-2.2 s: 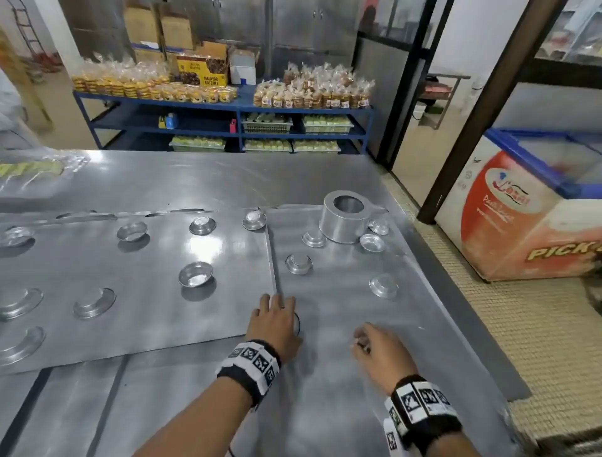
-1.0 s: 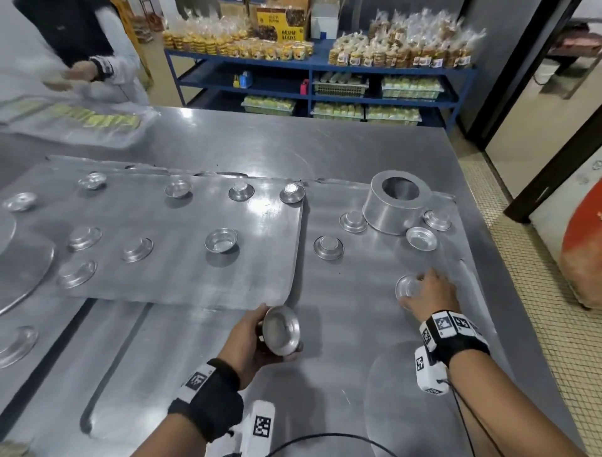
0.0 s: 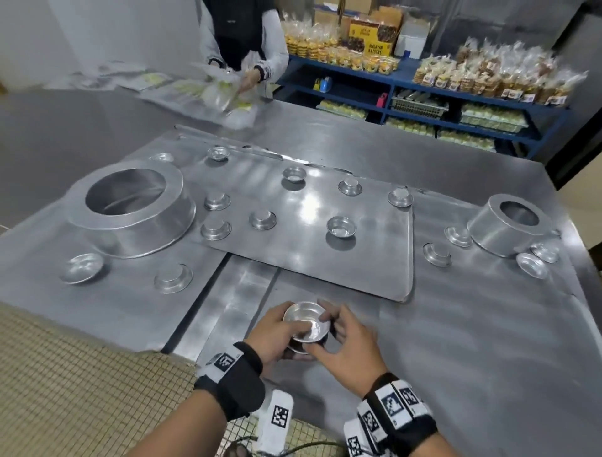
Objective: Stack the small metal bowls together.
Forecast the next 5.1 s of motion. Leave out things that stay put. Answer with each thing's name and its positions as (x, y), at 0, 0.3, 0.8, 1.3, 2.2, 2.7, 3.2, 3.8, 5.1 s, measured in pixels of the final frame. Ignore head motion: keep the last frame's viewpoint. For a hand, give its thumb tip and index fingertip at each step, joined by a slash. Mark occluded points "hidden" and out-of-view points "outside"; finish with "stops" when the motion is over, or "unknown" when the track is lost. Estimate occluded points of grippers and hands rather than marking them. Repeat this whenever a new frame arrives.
small metal bowl: (307, 321) (259, 327) (168, 330) (127, 336) (139, 341) hidden hidden hidden hidden
small metal bowl: (173, 278) (173, 278) (173, 278) (169, 276) (146, 304) (103, 322) (33, 330) outside hidden
small metal bowl: (83, 269) (83, 269) (83, 269) (83, 269) (83, 269) (83, 269) (83, 269) (66, 270) (74, 289)
left hand: (311, 327)/(312, 315) (262, 333)/(266, 314) (168, 338)/(170, 316) (130, 345)/(131, 325) (109, 303)/(155, 313) (101, 332)/(106, 311) (21, 340)/(28, 316) outside (58, 293)/(70, 280)
right hand: (306, 348)/(320, 321) (269, 346)/(270, 315) (198, 299)/(196, 281) (163, 291)/(173, 263) (146, 329)/(151, 283) (109, 343)/(101, 302) (60, 300)/(62, 272) (39, 292)/(67, 262) (90, 303)/(90, 260)

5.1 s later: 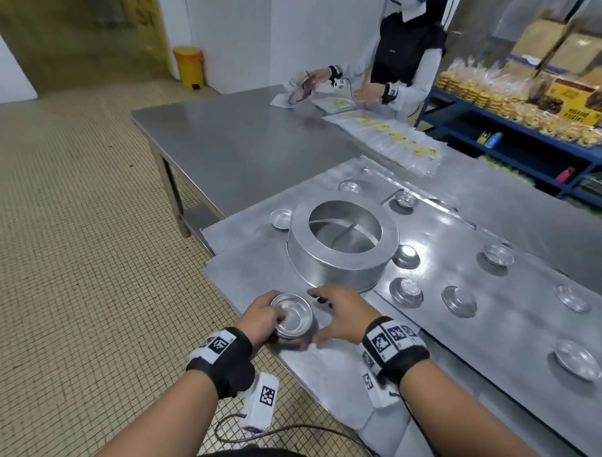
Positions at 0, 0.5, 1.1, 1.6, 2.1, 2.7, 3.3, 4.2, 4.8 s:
small metal bowl: (292, 316) (318, 319) (322, 321) (316, 329) hidden hidden hidden hidden hidden
small metal bowl: (406, 292) (403, 288) (397, 286) (338, 300) (289, 311) (229, 292) (207, 273) (227, 284) hidden
small metal bowl: (281, 219) (281, 219) (281, 219) (281, 219) (281, 219) (281, 219) (268, 223) (242, 233) (319, 327)
left hand: (286, 318)/(294, 307) (309, 321)/(320, 309) (313, 324)/(321, 314) (321, 294)/(321, 308) (287, 315)/(292, 304) (225, 293)/(229, 282) (204, 271)/(207, 260) (223, 271)/(228, 270) (319, 320)/(320, 316)
right hand: (311, 343)/(309, 290) (396, 287)/(414, 285) (388, 296)/(408, 275) (332, 322)/(357, 293) (291, 337)/(303, 308) (263, 274)/(265, 256) (263, 223)/(278, 212) (230, 246)/(245, 226) (304, 347)/(313, 296)

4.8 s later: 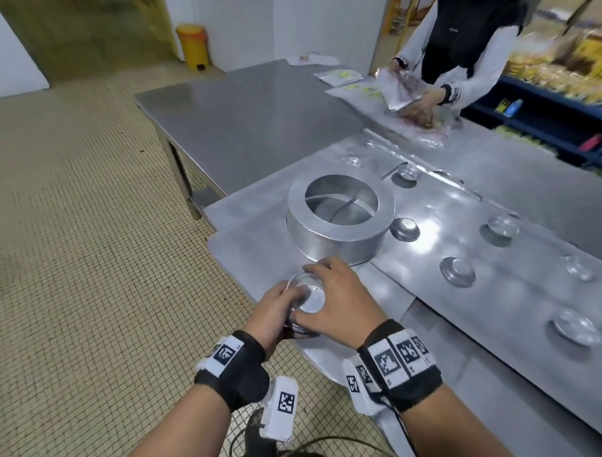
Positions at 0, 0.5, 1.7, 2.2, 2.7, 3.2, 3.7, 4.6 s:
small metal bowl: (307, 293) (361, 333) (407, 332) (417, 337) hidden hidden hidden hidden
small metal bowl: (458, 271) (458, 271) (453, 275) (461, 284) (461, 337) (460, 351) (484, 359) (471, 358)
small metal bowl: (576, 327) (576, 327) (576, 327) (576, 327) (576, 327) (576, 327) (576, 324) (524, 315)
left hand: (308, 287)/(311, 285) (351, 338)/(360, 325) (399, 333)/(408, 324) (417, 335)/(423, 328) (432, 305)/(450, 328) (451, 350)/(458, 337) (485, 362)/(491, 348) (472, 359)/(476, 346)
right hand: (291, 310)/(302, 265) (344, 360)/(354, 299) (447, 286)/(471, 265) (442, 297)/(471, 268) (448, 365)/(481, 332) (467, 395)/(478, 330) (556, 345)/(558, 328) (518, 334)/(544, 302)

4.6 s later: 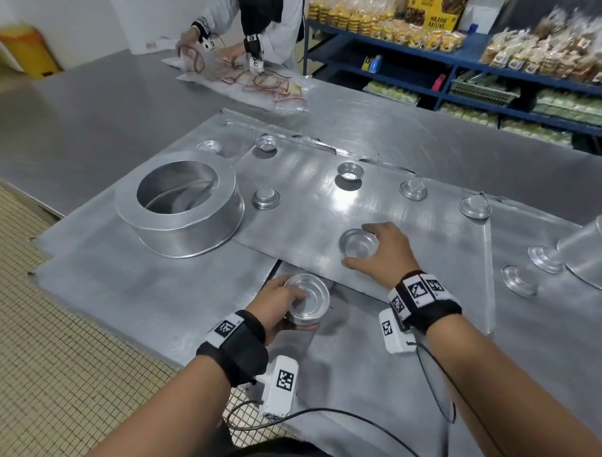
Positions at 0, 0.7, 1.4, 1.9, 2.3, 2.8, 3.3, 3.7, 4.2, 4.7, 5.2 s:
small metal bowl: (358, 244) (252, 297) (202, 298) (178, 282) (184, 263) (186, 257) (188, 274) (201, 298) hidden hidden hidden
small metal bowl: (266, 198) (266, 198) (266, 198) (266, 198) (262, 198) (263, 204) (250, 221) (243, 269) (298, 309) (345, 344) (369, 375)
left hand: (306, 299)/(313, 286) (268, 295)/(272, 284) (222, 299)/(227, 288) (199, 286)/(207, 277) (199, 274)/(206, 263) (200, 269)/(207, 258) (209, 278)/(212, 271) (224, 260)/(246, 281) (302, 309)/(314, 304) (346, 348)/(352, 334) (362, 373)/(370, 363)
right hand: (343, 262)/(364, 228) (240, 320)/(262, 269) (218, 327)/(228, 272) (244, 245)/(255, 227) (254, 211)/(268, 192) (258, 212)/(272, 194) (234, 230)/(257, 205) (225, 288)/(258, 260) (286, 335)/(313, 302) (362, 358)/(365, 327) (386, 377)/(383, 364)

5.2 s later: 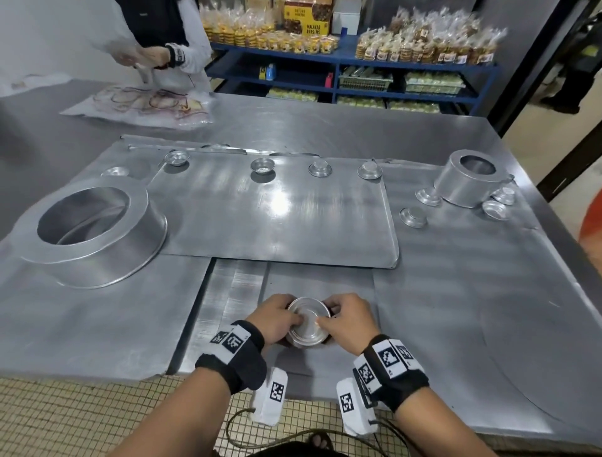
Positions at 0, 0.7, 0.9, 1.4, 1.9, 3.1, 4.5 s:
small metal bowl: (308, 320) (310, 336) (312, 336) stops
small metal bowl: (413, 218) (413, 218) (413, 218) (413, 218) (413, 218) (431, 213) (435, 314)
small metal bowl: (496, 210) (496, 210) (496, 210) (496, 210) (496, 210) (496, 210) (449, 303)
left hand: (301, 321)/(307, 311) (298, 338)/(308, 325) (299, 339)/(307, 329) (340, 294)/(338, 291) (423, 234)/(420, 225) (439, 218)/(425, 216) (449, 303)/(438, 296)
right hand: (322, 318)/(319, 309) (321, 335)/(320, 330) (322, 336)/(324, 337) (359, 316)/(363, 304) (467, 260)/(468, 254) (482, 220)/(499, 214) (438, 324)/(449, 278)

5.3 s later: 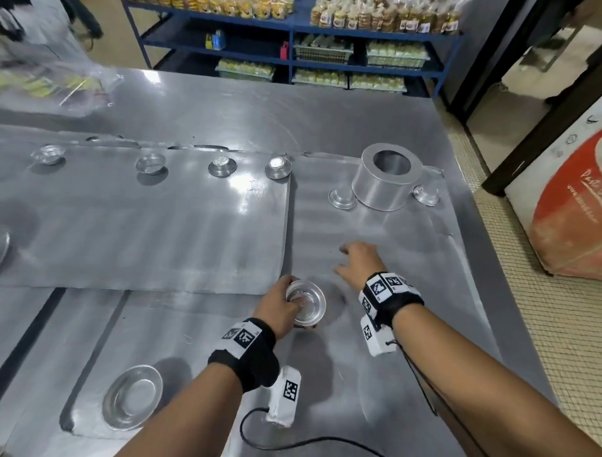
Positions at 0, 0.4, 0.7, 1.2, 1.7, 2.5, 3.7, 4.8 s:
small metal bowl: (306, 302) (314, 271) (311, 271) (307, 301) (300, 329) hidden hidden hidden
small metal bowl: (342, 198) (342, 198) (336, 198) (333, 220) (327, 294) (322, 319) (371, 259) (330, 309)
small metal bowl: (426, 196) (426, 196) (426, 196) (426, 196) (426, 196) (426, 196) (421, 192) (373, 265)
left hand: (302, 305)/(307, 292) (304, 280)/(311, 265) (303, 278)/(308, 264) (297, 307)/(305, 291) (303, 313)/(303, 313) (315, 318)/(317, 308) (366, 259)/(367, 253) (332, 304)/(329, 301)
right hand: (337, 266)/(341, 250) (341, 213)/(347, 195) (335, 203)/(345, 195) (323, 234)/(342, 207) (311, 312)/(342, 282) (335, 347)/(339, 304) (416, 196)/(434, 191) (356, 279)/(388, 254)

